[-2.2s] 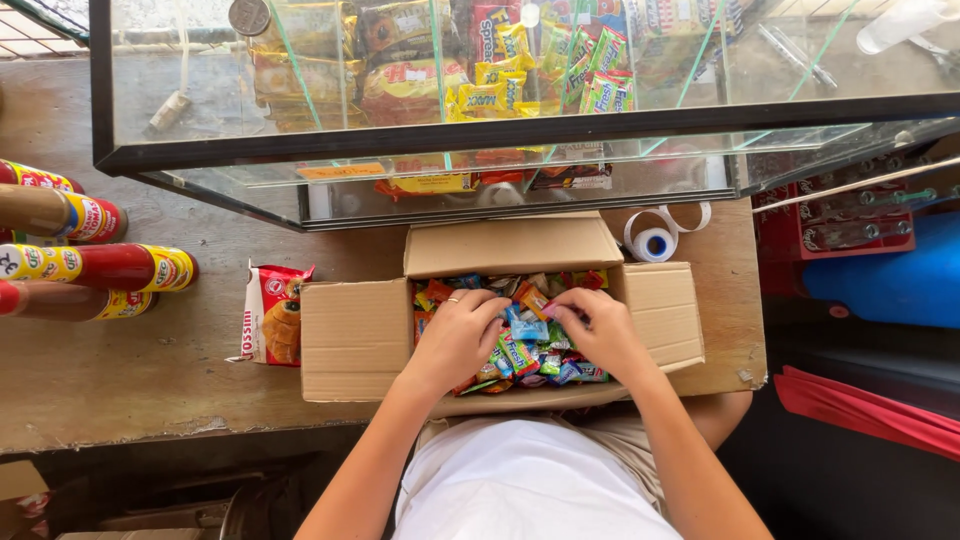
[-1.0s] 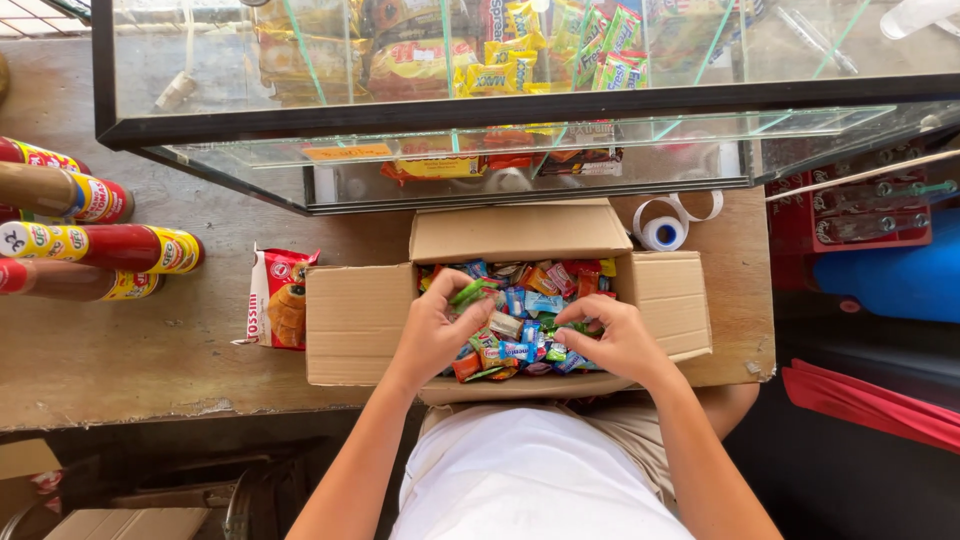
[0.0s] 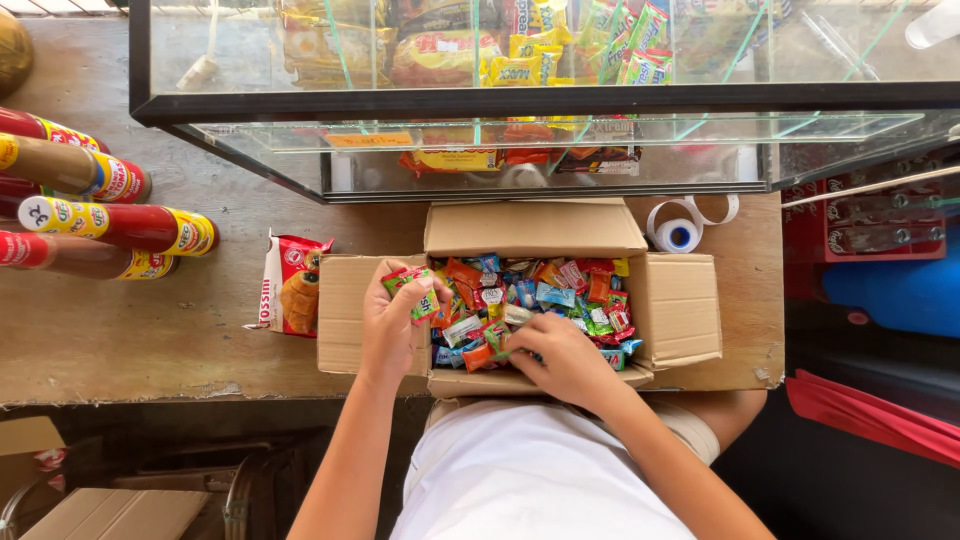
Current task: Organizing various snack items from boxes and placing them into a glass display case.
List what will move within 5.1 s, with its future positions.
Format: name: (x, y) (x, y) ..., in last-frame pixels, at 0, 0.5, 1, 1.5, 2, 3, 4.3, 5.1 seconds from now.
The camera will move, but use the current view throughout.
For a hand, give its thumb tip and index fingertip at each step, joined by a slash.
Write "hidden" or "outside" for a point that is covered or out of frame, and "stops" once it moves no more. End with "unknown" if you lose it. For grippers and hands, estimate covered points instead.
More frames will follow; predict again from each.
bunch of green candy packets: (415, 291) (480, 310) (383, 311) (386, 327) (449, 322) hidden (431, 318) (390, 370)
left hand: (423, 280)/(416, 278) (494, 307)/(498, 293) (395, 299)/(396, 281) (404, 315)/(399, 291) (464, 317)/(465, 306) (442, 333)/(444, 322) (464, 316)/(443, 307) (397, 347)/(388, 331)
right hand: (514, 363)/(513, 354) (504, 321)/(496, 315) (434, 298)/(438, 278) (463, 319)/(457, 298) (481, 310)/(476, 308) (556, 318)/(554, 310) (468, 303)/(465, 296) (516, 351)/(517, 345)

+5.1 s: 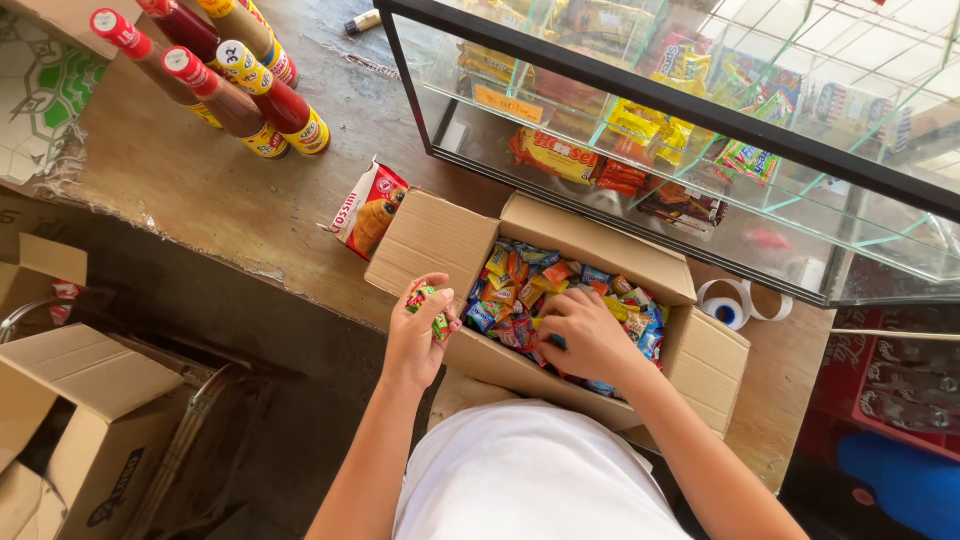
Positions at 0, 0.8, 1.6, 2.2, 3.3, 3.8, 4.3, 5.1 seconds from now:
bunch of green candy packets: (430, 310) (447, 326) (516, 322) (482, 325) (542, 297) (576, 257) (625, 200) outside
left hand: (447, 294)/(443, 278) (458, 318)/(454, 285) (540, 321)/(537, 292) (473, 311)/(482, 285) (532, 272)/(547, 267) unknown
right hand: (543, 349)/(545, 344) (516, 327)/(516, 316) (550, 310)/(553, 310) (515, 315)/(510, 282) (535, 312)/(535, 271) unknown

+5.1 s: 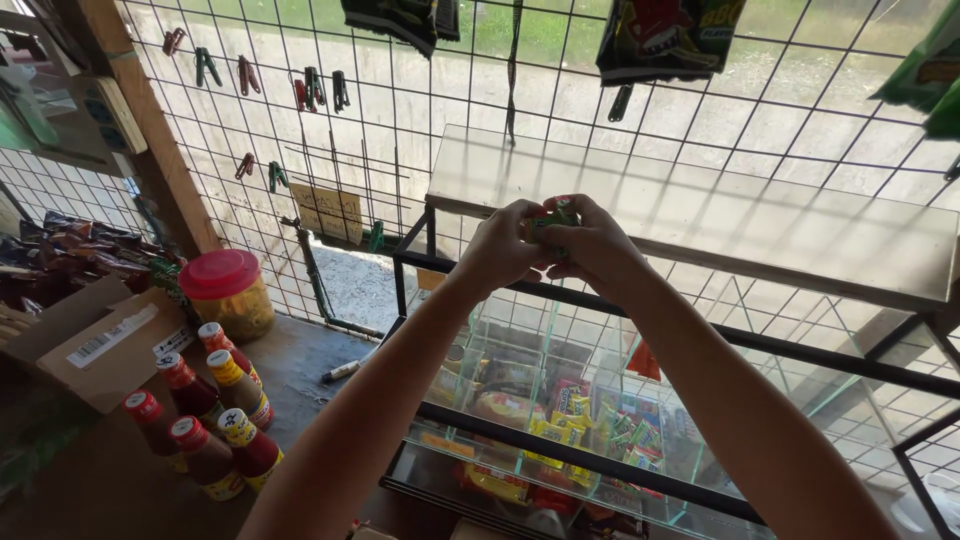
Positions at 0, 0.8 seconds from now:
bunch of green candy packets: (554, 222) (514, 322)
left hand: (556, 247)/(547, 212) (535, 262)/(535, 224)
right hand: (542, 224)/(546, 210) (535, 244)/(543, 224)

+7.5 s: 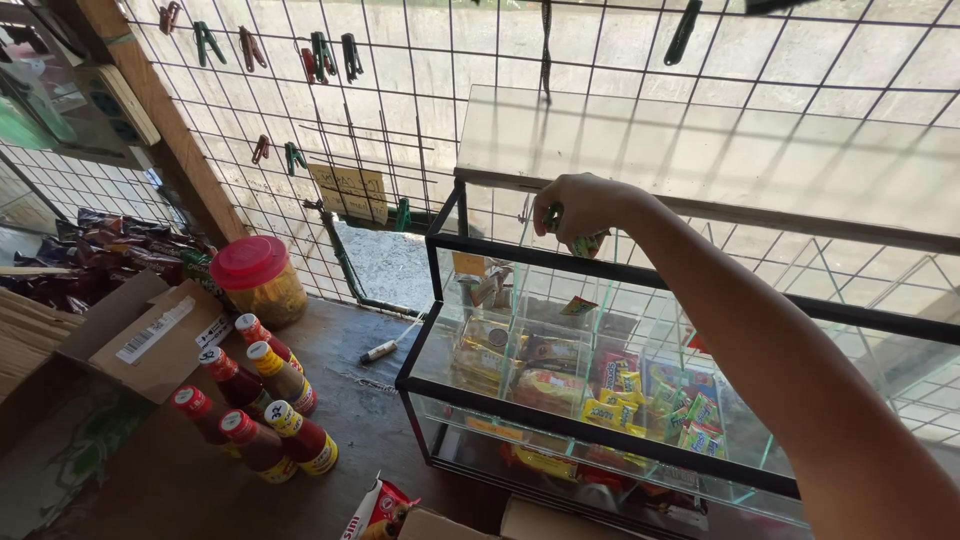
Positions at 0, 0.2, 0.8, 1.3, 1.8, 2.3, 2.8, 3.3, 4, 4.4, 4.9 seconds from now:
bunch of green candy packets: (582, 239) (600, 213) outside (729, 489) (720, 447) (708, 432) stops
single green candy packet: (578, 306) (578, 306) (578, 306) (578, 306) (642, 328) (720, 358) (937, 441) outside hidden hidden hidden
right hand: (568, 240)/(546, 232) (587, 218)/(579, 192) outside/(757, 536) (751, 501)/(744, 477) (745, 498)/(748, 452) (744, 520)/(738, 475) (732, 516)/(729, 484) (689, 496)/(683, 418) (775, 500)/(769, 489) (722, 503)/(732, 475) (719, 508)/(722, 486)

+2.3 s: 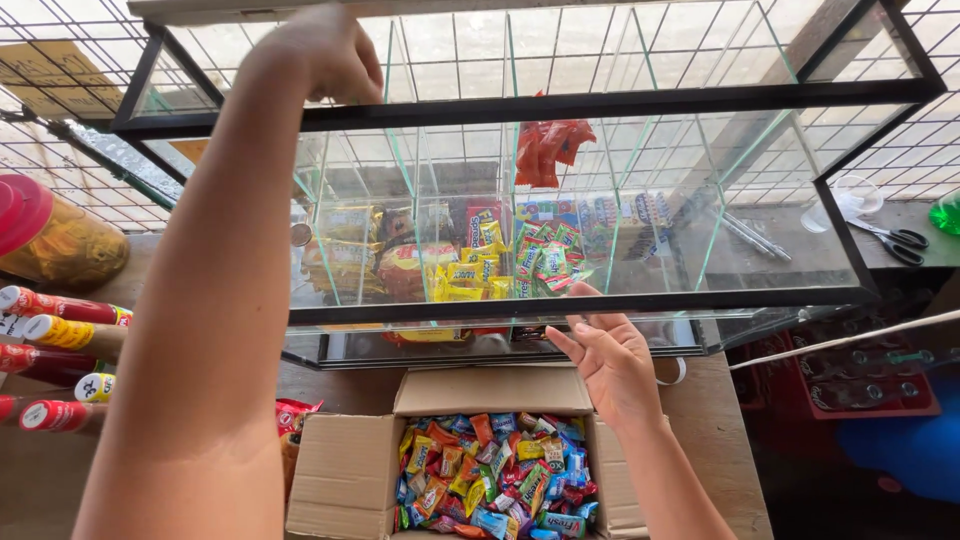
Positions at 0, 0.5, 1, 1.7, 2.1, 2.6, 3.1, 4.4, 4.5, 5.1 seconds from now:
single green candy packet: (386, 187) (389, 253) (416, 410) hidden hidden hidden hidden hidden hidden hidden
bunch of blue candy packets: hidden hidden hidden hidden hidden hidden hidden (604, 436) (598, 447) (580, 455)
left hand: (371, 119)/(367, 97) (393, 197)/(418, 182) (435, 394)/(448, 374) (504, 419)/(509, 402) (521, 487)/(505, 441) (522, 496)/(510, 443) (518, 495)/(513, 454) (497, 447)/(504, 420) (496, 448)/(503, 416) (493, 449)/(490, 434)
right hand: (583, 328)/(578, 289) (572, 328)/(565, 301) (545, 320)/(528, 251) (610, 301)/(606, 292) (568, 319)/(573, 291) (565, 324)/(563, 305) (568, 358)/(562, 349) (584, 434)/(577, 420) (580, 447)/(570, 430) (571, 456)/(572, 444)

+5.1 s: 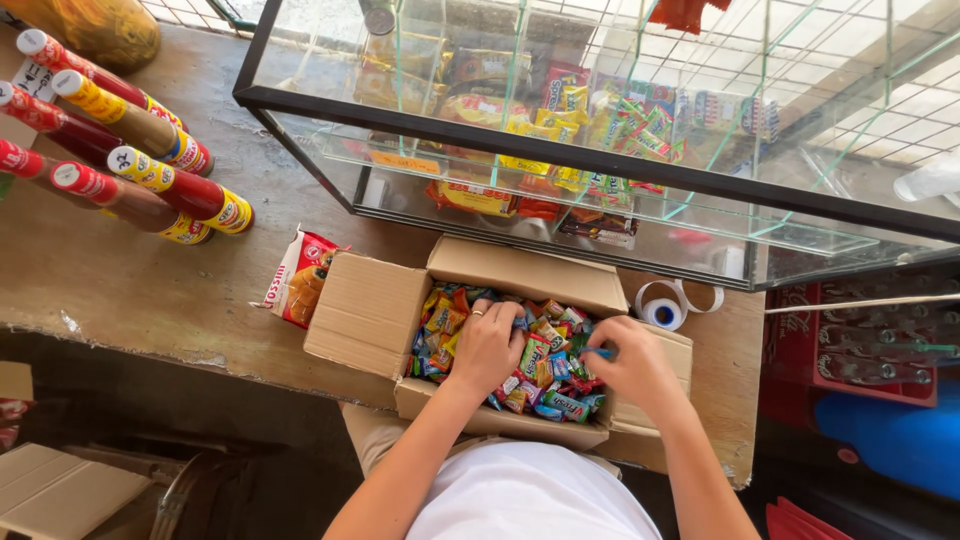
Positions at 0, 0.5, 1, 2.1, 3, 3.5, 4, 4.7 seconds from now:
bunch of blue candy packets: (600, 357) (563, 369) (580, 354) (549, 356) outside outside outside outside
left hand: (517, 331)/(518, 317) (519, 328)/(519, 309) (524, 325)/(523, 304) (544, 365)/(540, 345) unknown
right hand: (591, 355)/(595, 345) (551, 373)/(566, 361) (580, 355)/(584, 351) (554, 330)/(540, 332) outside outside outside (564, 360)/(562, 335)

